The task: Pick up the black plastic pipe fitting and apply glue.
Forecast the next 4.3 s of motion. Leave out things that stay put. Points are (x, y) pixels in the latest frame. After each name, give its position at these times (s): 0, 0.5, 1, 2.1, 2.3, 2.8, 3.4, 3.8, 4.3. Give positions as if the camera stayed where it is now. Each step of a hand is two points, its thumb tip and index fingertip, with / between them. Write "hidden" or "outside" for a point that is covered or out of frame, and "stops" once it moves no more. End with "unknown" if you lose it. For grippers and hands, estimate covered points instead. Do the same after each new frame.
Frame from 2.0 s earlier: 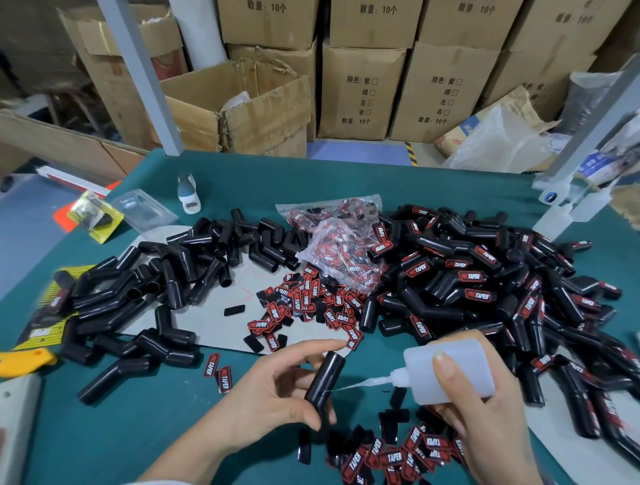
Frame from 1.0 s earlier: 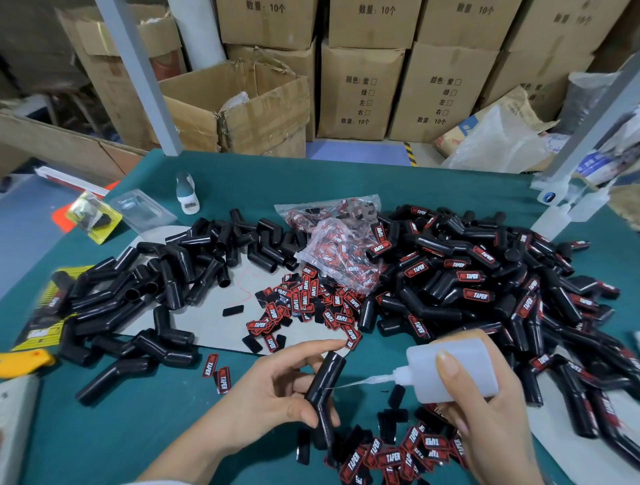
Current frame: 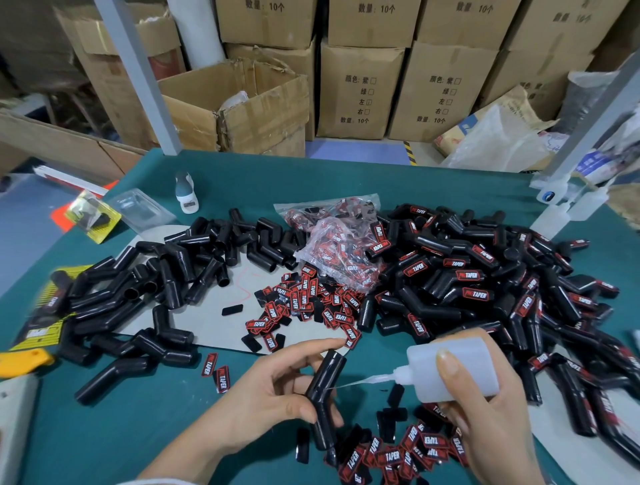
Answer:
white glue bottle with thin nozzle: (452, 369) (452, 370) (453, 369) (456, 367) (460, 367) (463, 366) (465, 366) (470, 364) (471, 364)
right hand: (453, 357)/(433, 351) (456, 359)/(434, 350) (456, 357)/(436, 350) (459, 355)/(439, 348) (462, 353)/(442, 345) (466, 356)/(444, 347) (471, 353)/(447, 346) (476, 354)/(452, 345) (476, 351)/(454, 348)

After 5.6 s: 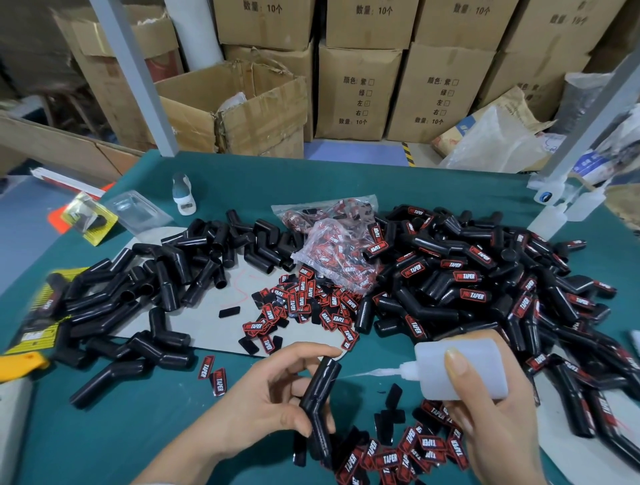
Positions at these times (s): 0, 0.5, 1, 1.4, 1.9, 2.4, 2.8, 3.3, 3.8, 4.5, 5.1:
left hand: (324, 416)/(335, 343) (325, 419)/(335, 347) (324, 416)/(335, 346) (327, 420)/(337, 348) (328, 427)/(338, 353) (329, 428)/(337, 353) (329, 429)/(337, 354) (327, 428)/(337, 354) (328, 434)/(339, 356) (328, 421)/(339, 351) (324, 417)/(338, 349)
right hand: (459, 358)/(443, 349) (461, 354)/(445, 348) (459, 354)/(445, 345) (460, 354)/(445, 346) (460, 356)/(442, 347) (459, 358)/(442, 348) (452, 356)/(437, 349) (451, 362)/(435, 352) (449, 367)/(433, 356) stops

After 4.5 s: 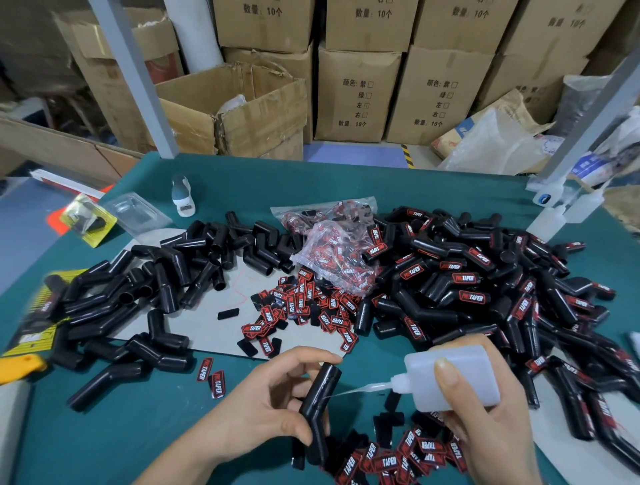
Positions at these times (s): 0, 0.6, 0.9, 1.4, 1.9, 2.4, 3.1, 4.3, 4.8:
left hand: (327, 424)/(338, 353) (322, 419)/(337, 351) (323, 420)/(337, 351) (320, 419)/(336, 350) (319, 418)/(335, 350) (319, 418)/(335, 350) (319, 432)/(338, 356) (318, 435)/(337, 358) (325, 436)/(337, 357)
right hand: (448, 369)/(432, 359) (445, 366)/(433, 358) (446, 366)/(431, 356) (445, 370)/(433, 358) (446, 369)/(434, 357) (452, 366)/(439, 354) (455, 364)/(442, 351) (460, 362)/(445, 349) (454, 368)/(441, 354)

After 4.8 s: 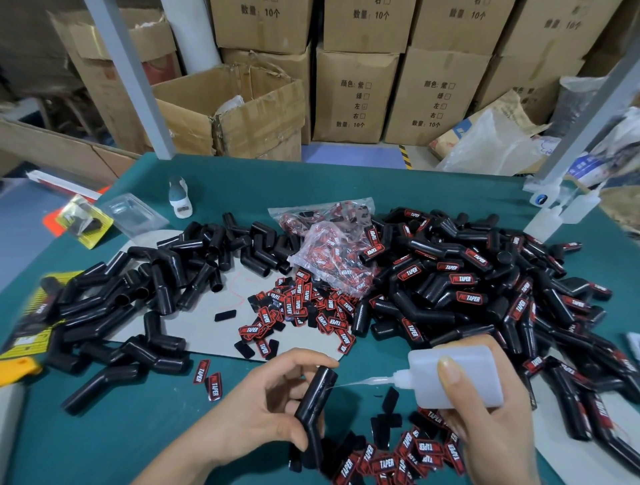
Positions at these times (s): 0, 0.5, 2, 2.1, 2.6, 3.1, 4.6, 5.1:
black angled plastic pipe fitting: (307, 416) (307, 415) (308, 416) (309, 417) (307, 416) (308, 414) (311, 393) (300, 366)
white glue bottle with thin nozzle: (455, 377) (453, 378) (459, 374) (459, 375) (461, 375) (454, 375) (440, 345) (388, 346)
left hand: (322, 438)/(334, 358) (325, 434)/(334, 359) (318, 440)/(335, 362) (318, 441)/(335, 362) (316, 437)/(333, 360) (319, 437)/(332, 355) (322, 409)/(326, 338) (307, 372)/(312, 337)
right hand: (450, 369)/(437, 355) (447, 368)/(436, 355) (461, 364)/(442, 351) (461, 363)/(442, 351) (459, 362)/(443, 350) (452, 367)/(438, 354) (437, 351)/(431, 342) (376, 357)/(389, 342)

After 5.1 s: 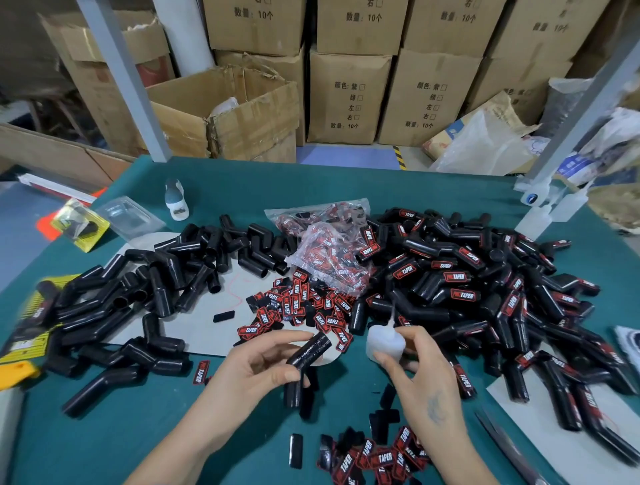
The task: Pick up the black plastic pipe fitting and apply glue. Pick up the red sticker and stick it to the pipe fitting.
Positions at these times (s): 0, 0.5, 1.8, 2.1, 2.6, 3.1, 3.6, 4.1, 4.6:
black angled plastic pipe fitting: (299, 364) (294, 351) (309, 369) (317, 369) stops
red TAPER sticker: hidden hidden (360, 370) (356, 368) (345, 386) (339, 392) stops
left hand: (306, 370)/(311, 336) (293, 345)/(305, 330) (310, 372)/(321, 360) (312, 381)/(325, 352) (313, 376)/(312, 326) (317, 388)/(317, 338) (322, 391)/(320, 342) stops
right hand: (373, 355)/(385, 340) (388, 369)/(396, 368) (360, 375)/(361, 370) (352, 372)/(358, 366) (344, 387)/(349, 384) (341, 390)/(344, 388) stops

